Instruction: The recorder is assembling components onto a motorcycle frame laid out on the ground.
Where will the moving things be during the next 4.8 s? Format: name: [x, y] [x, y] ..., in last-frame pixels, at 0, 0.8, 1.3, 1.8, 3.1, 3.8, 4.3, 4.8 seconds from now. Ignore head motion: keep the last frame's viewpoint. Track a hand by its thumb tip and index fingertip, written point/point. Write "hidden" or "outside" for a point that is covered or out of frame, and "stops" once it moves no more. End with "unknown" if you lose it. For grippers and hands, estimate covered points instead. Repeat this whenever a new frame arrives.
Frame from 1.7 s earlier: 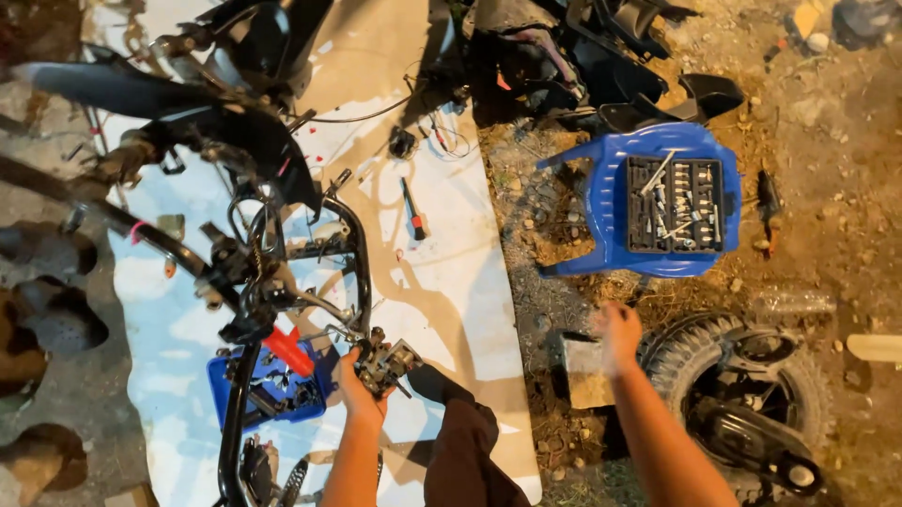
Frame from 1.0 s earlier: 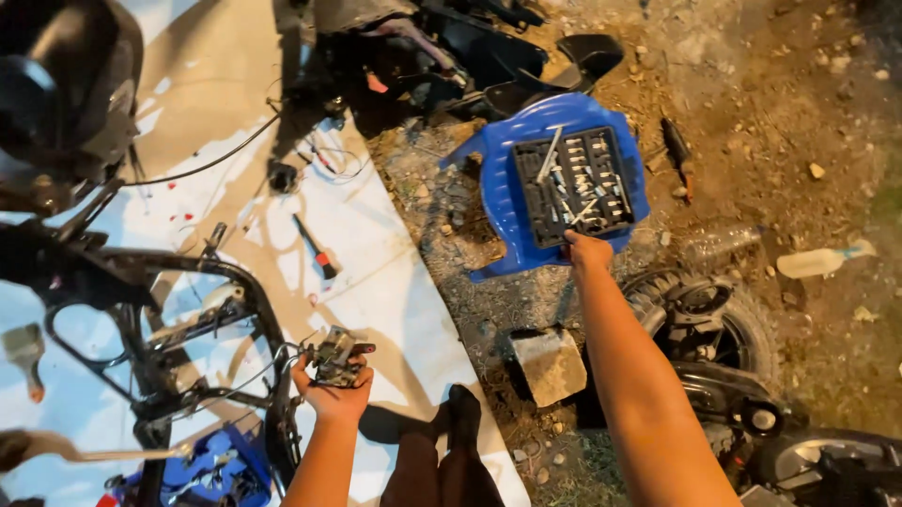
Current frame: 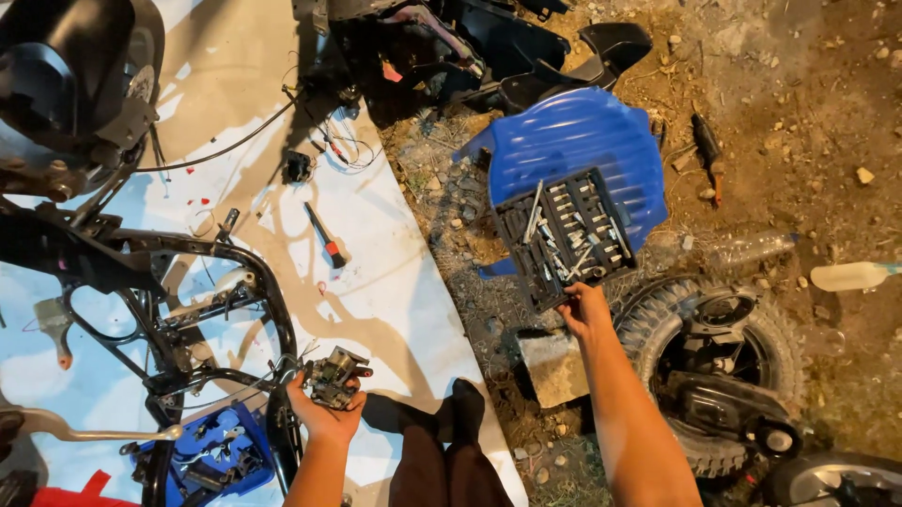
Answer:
metal carburetor with cables: [334, 379] [334, 379] [335, 382] [336, 381] [356, 396] [346, 454] [337, 435] [374, 429]
black socket set case: [565, 237] [445, 248] [407, 226] [392, 232] stops
blue plastic stool: [575, 172] [575, 172] [575, 172] [575, 172] hidden hidden [603, 376] [560, 370]
left hand: [300, 370]/[330, 360] [298, 376]/[328, 356] [296, 382]/[324, 357] [303, 379]/[331, 358] [312, 396]/[336, 383] [308, 455]/[330, 435] [297, 441]/[318, 417] [336, 462]/[348, 439]
right hand: [567, 284]/[573, 286] [487, 280]/[498, 249] [442, 252]/[443, 233] [457, 243]/[466, 237] unknown

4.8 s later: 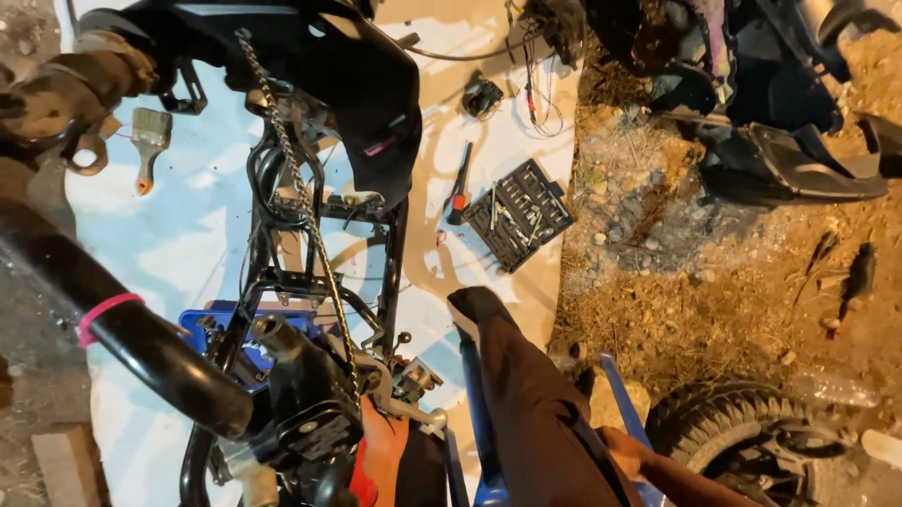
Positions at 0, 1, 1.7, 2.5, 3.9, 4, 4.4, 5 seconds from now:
metal carburetor with cables: [410, 380] [326, 343] [199, 310] [118, 314] [67, 301] [64, 300] [60, 307] [64, 309]
blue plastic stool: [620, 430] hidden hidden hidden hidden hidden hidden [202, 410]
ratchet wrench with socket: hidden hidden [198, 268] [178, 190] [39, 278] [41, 278] [63, 275] [69, 278]
left hand: [366, 391]/[381, 375] [296, 329]/[317, 325] [134, 309]/[166, 292] [80, 309]/[124, 292] [85, 305]/[46, 294] [81, 307]/[46, 294] [71, 314]/[36, 299] [57, 315]/[48, 293]
right hand: [592, 448]/[588, 440] [504, 301]/[522, 299] [180, 272]/[195, 268] [195, 201]/[202, 211] [24, 267]/[46, 281] [24, 268]/[51, 282] [46, 263]/[75, 287] [49, 273]/[83, 286]

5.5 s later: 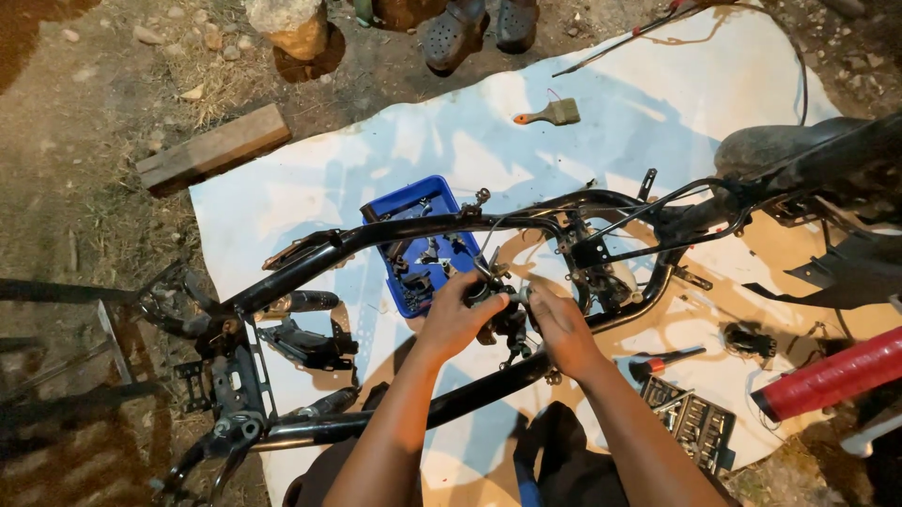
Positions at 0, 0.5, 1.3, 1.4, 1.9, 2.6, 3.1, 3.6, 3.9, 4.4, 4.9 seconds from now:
metal carburetor with cables: [500, 313] [497, 321] [504, 337] [507, 338] [512, 341] [521, 343] [508, 372] [514, 394] [514, 352] [517, 365] [514, 372]
ratchet wrench with socket: [526, 299] [531, 299] [531, 317] [534, 315] [534, 317] [544, 318] [541, 337] [547, 355] [530, 342] [538, 337] [542, 339]
left hand: [505, 295]/[493, 284] [495, 284]/[498, 289] [511, 302]/[509, 320] [512, 307]/[509, 319] [520, 339]/[509, 319] [530, 338]/[518, 325] [519, 345]/[518, 340] [526, 357]/[536, 368] [526, 354]/[516, 332] [524, 352]/[516, 342] [523, 349]/[517, 341]
right hand: [536, 293]/[524, 291] [543, 288]/[518, 277] [542, 311]/[527, 321] [543, 309]/[532, 325] [546, 311]/[543, 336] [557, 312]/[541, 332] [553, 331]/[550, 347] [557, 354]/[552, 356] [540, 336]/[537, 357] [553, 329]/[537, 352] [554, 330]/[545, 356]

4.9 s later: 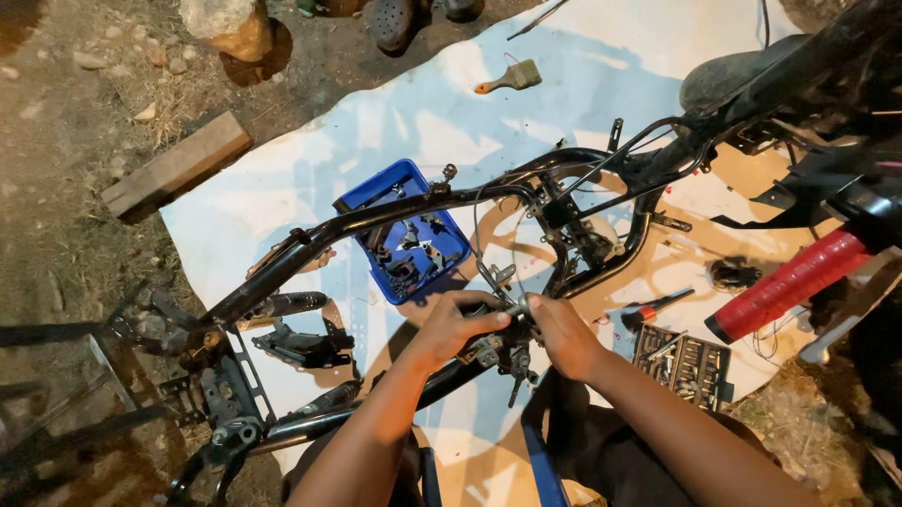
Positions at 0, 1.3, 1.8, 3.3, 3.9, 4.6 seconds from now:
metal carburetor with cables: [502, 344] [497, 325] [496, 369] [496, 334] [497, 359] [487, 316]
ratchet wrench with socket: [524, 307] [514, 297] [524, 321] [514, 297] [526, 313] [511, 291]
left hand: [507, 321]/[502, 313] [505, 314]/[491, 299] [505, 327]/[516, 334] [504, 318]/[498, 311] [504, 317]/[510, 325] [499, 306]/[487, 290]
right hand: [534, 297]/[532, 323] [527, 286]/[524, 317] [540, 318]/[530, 329] [524, 290]/[523, 316] [536, 306]/[521, 317] [525, 278]/[510, 308]

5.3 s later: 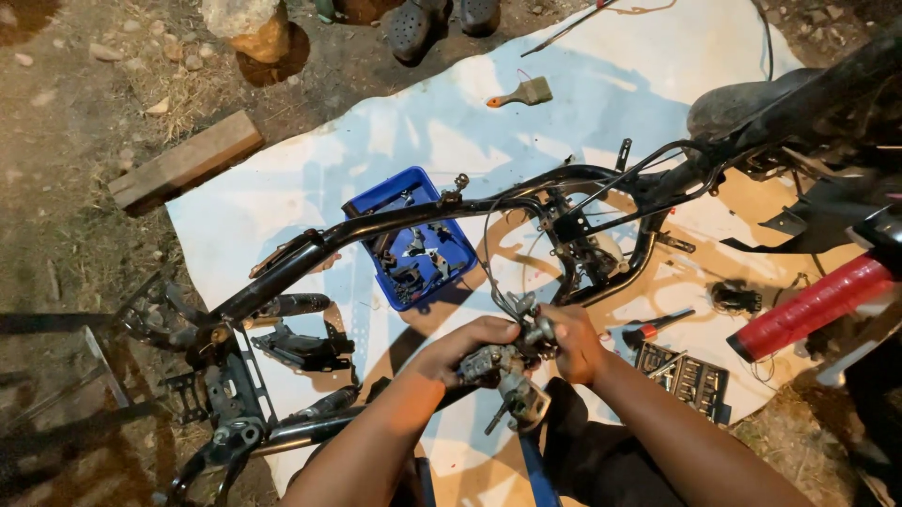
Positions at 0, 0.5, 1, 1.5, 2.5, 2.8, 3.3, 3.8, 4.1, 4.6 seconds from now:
metal carburetor with cables: [506, 373] [503, 330] [502, 368] [503, 320] [514, 333] [513, 332] [511, 331] [508, 329] stops
ratchet wrench with socket: [540, 330] [520, 304] [534, 324] [522, 300] [568, 283] [574, 288] [559, 299] stops
left hand: [514, 329]/[526, 347] [514, 319]/[499, 305] [513, 322]/[523, 338] [520, 316]/[501, 302] [524, 322]/[519, 311] [522, 329]/[516, 311] [514, 327]/[510, 309] [507, 318]/[503, 299] stops
right hand: [556, 324]/[536, 328] [532, 294]/[532, 325] [549, 315]/[540, 334] [534, 292]/[534, 320] [576, 270]/[555, 292] [587, 273]/[560, 301] [566, 292]/[559, 313] [575, 293]/[549, 296] [563, 300]/[545, 291] [563, 295]/[543, 288]

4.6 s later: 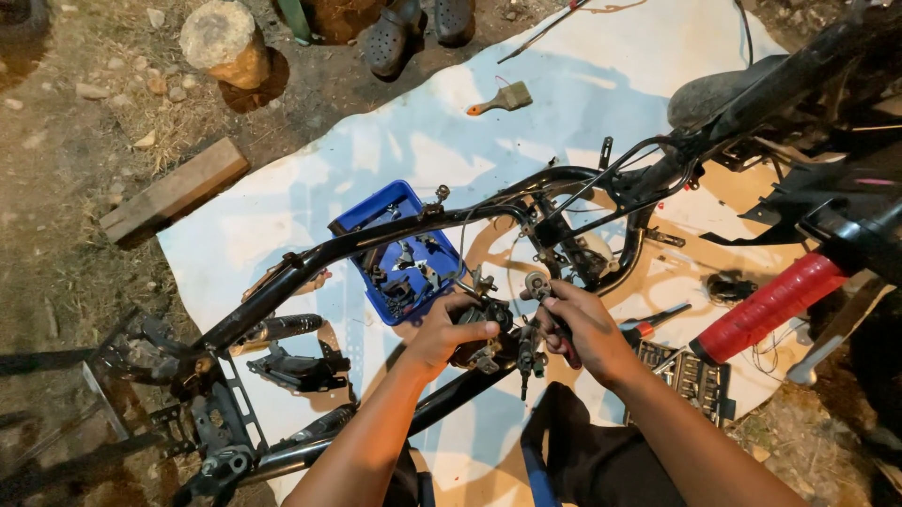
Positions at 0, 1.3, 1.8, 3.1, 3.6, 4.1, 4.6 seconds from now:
metal carburetor with cables: [495, 335] [491, 338] [491, 338] [493, 324] [507, 327] [536, 315] [535, 323]
ratchet wrench with socket: [544, 301] [531, 299] [525, 300] [537, 307] [535, 305] [553, 308] [555, 303]
left hand: [494, 327]/[491, 312] [493, 328]/[491, 311] [492, 329]/[490, 315] [506, 321]/[496, 309] [514, 311]/[508, 308] [548, 333]/[528, 310] [534, 340]/[513, 318]
right hand: [547, 302]/[528, 296] [527, 305]/[518, 308] [531, 302]/[521, 314] [541, 289]/[526, 316] [525, 322]/[534, 309] [554, 317]/[552, 315] [555, 313]/[557, 297]

